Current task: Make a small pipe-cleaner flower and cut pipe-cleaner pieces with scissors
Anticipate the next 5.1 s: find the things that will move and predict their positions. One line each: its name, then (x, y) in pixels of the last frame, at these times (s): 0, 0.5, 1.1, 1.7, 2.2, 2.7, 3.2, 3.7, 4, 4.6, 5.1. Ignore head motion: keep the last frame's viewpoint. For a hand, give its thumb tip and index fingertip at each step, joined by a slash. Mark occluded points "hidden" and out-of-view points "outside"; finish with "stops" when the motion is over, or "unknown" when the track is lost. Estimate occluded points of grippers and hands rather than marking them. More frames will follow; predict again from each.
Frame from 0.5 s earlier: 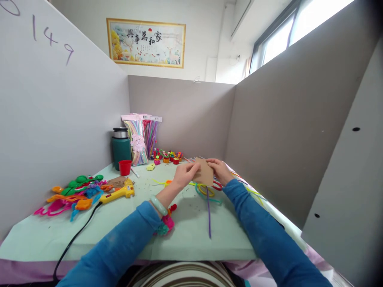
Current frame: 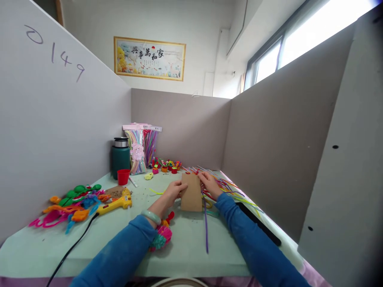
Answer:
brown cardboard sheet: (191, 193) (187, 193) (186, 192) (185, 194) (187, 198) (186, 202) (186, 205) stops
light blue pen: hidden hidden hidden (215, 174) (213, 173) (207, 177) stops
left hand: (190, 185)/(190, 185) (186, 185)/(186, 183) (185, 184)/(186, 182) (185, 185)/(185, 183) (184, 191)/(185, 185) (189, 193)/(189, 185) (190, 195)/(191, 186) stops
right hand: (199, 175)/(198, 178) (207, 186)/(208, 185) (213, 176)/(210, 176) (210, 177)/(210, 179) (196, 173)/(194, 178) (191, 178)/(192, 180) (188, 180)/(190, 185) stops

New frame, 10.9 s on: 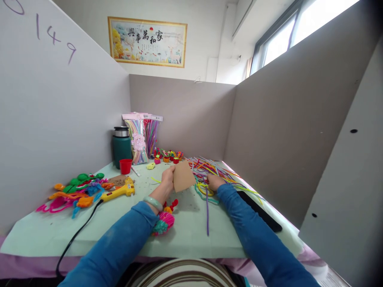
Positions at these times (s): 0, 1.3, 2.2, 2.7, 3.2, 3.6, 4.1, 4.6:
brown cardboard sheet: (183, 176) (189, 161) (173, 144) (171, 146) (183, 150) (184, 150) (188, 150) (191, 152)
yellow and red scissors: (205, 188) (229, 161) (200, 157) (197, 179) stops
left hand: (176, 166)/(177, 168) (178, 166)/(177, 165) (170, 158)/(167, 159) (171, 161)/(168, 162) (184, 166)/(180, 167) (186, 167)/(182, 167) (183, 165)/(180, 167) (184, 164)/(180, 167)
right hand: (209, 187)/(207, 181) (228, 163)/(231, 161) (197, 154)/(198, 153) (189, 179)/(189, 175) (188, 178)/(188, 173) (189, 178)/(190, 176) (189, 179)/(192, 181) (189, 178)/(191, 180)

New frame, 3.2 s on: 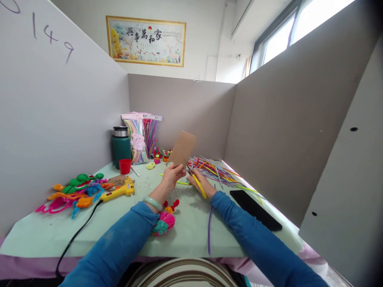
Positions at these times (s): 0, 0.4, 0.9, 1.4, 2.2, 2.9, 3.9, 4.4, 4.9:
brown cardboard sheet: (183, 149) (184, 149) (188, 149) (191, 151) (194, 151) (197, 158) (202, 163) (203, 163) (207, 170)
yellow and red scissors: (194, 179) (196, 178) (195, 179) (196, 178) (196, 176) (198, 176) (199, 176) (199, 175) (204, 175)
left hand: (184, 166)/(180, 167) (185, 166)/(182, 167) (183, 164)/(179, 167) (184, 163)/(180, 166) (185, 162)/(183, 167) (187, 165)/(181, 170) (186, 166)/(179, 172) (188, 169)/(182, 173) (188, 170)/(184, 173)
right hand: (188, 177)/(188, 173) (189, 177)/(190, 176) (189, 178)/(192, 181) (189, 178)/(191, 179) (190, 176)/(194, 181) (193, 178)/(198, 183) (196, 176)/(193, 182) (195, 174)/(193, 181) (196, 171)/(199, 176)

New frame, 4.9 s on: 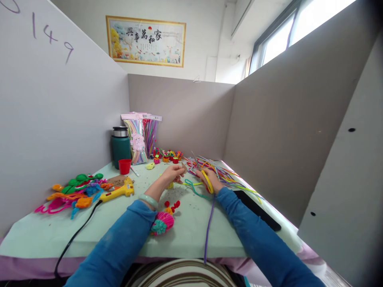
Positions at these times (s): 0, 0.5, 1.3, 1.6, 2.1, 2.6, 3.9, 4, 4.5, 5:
brown cardboard sheet: (206, 170) (211, 177) stops
yellow and red scissors: (203, 175) (212, 170) (199, 172) (199, 172) (196, 179) stops
small cardboard disc: (181, 166) (184, 168) (188, 174) (186, 170) (182, 164) stops
left hand: (187, 170)/(183, 173) (188, 171)/(184, 175) (195, 182)/(192, 181) (188, 170)/(185, 172) (183, 166)/(180, 165) (185, 166)/(180, 166) (186, 166)/(181, 166) (186, 166)/(181, 166) (185, 166)/(181, 166) (182, 165)/(179, 165)
right hand: (195, 171)/(198, 176) (207, 163)/(208, 170) (192, 173)/(193, 168) (193, 171)/(194, 169) (190, 179)/(190, 176) (189, 178)/(189, 176) (189, 179)/(189, 177) (189, 179)/(189, 178) (189, 179)/(190, 180) (189, 179)/(190, 181)

